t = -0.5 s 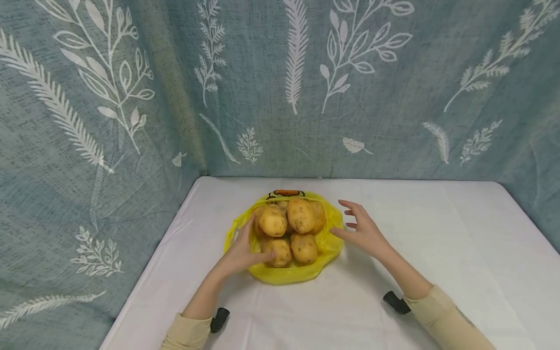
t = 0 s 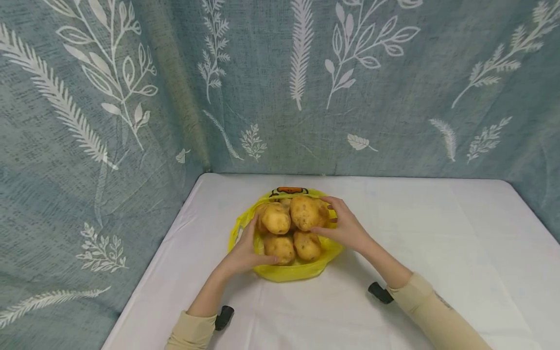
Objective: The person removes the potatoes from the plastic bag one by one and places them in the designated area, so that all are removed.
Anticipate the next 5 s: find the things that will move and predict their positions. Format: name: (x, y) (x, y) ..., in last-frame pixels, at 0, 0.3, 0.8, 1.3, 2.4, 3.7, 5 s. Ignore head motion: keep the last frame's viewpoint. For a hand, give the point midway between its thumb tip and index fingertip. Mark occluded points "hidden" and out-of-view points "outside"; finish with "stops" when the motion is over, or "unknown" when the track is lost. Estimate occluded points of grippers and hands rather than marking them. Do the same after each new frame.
yellow potato: (304, 213) (304, 212) (305, 213) (306, 211) (339, 201) (358, 210) (358, 215)
right hand: (304, 211) (296, 211) (294, 212) (296, 211) (329, 201) (348, 209) (347, 212)

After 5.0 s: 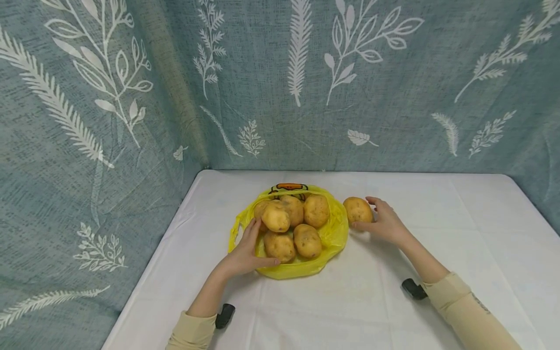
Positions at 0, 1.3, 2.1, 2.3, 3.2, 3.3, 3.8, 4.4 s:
yellow potato: (276, 216) (276, 216) (276, 216) (276, 216) (276, 216) (276, 216) (282, 214) (300, 209)
right hand: (347, 209) (301, 209) (269, 215) (268, 215) (267, 215) (268, 215) (273, 213) (291, 209)

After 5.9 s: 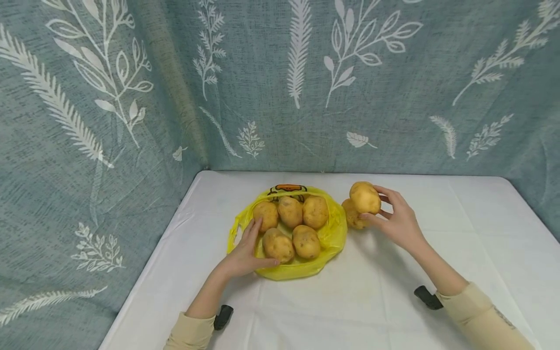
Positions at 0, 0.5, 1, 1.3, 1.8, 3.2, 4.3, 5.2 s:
yellow potato: (365, 198) (384, 203) (387, 209) (387, 211) (386, 214) stops
right hand: (354, 200) (374, 205) (377, 210) (376, 212) (374, 214) (374, 214) (336, 213) (300, 228)

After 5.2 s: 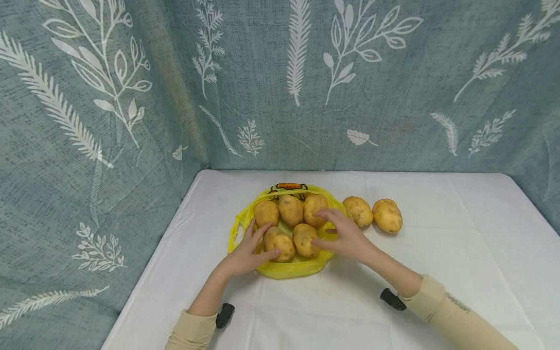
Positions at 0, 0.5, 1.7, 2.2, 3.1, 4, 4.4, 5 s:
yellow potato: (305, 240) (306, 240) (307, 239) (318, 228) (346, 218) (389, 211) (408, 208) (419, 213)
right hand: (300, 227) (293, 235) (294, 237) (306, 227) (332, 219) (375, 211) (393, 209) (404, 213)

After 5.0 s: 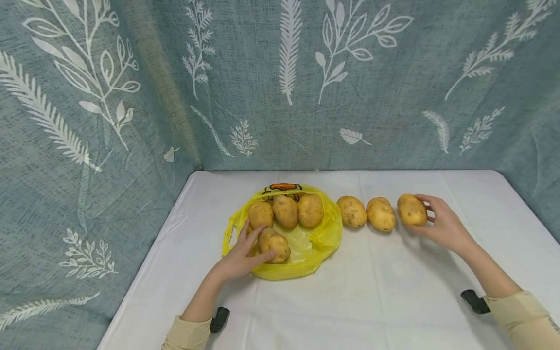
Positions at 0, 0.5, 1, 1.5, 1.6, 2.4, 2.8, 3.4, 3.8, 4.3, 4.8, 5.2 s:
right hand: (397, 211) (395, 215) (394, 216) (391, 213) (390, 211) (363, 204) (339, 207) (310, 209) (298, 210) stops

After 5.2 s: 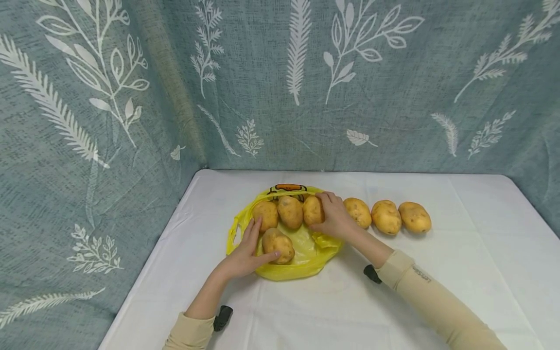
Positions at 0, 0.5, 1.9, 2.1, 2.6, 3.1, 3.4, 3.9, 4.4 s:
yellow potato: (313, 211) (315, 211) (355, 223) (359, 228) (362, 239) (360, 249) stops
right hand: (301, 208) (302, 209) (341, 221) (346, 226) (348, 236) (346, 246) stops

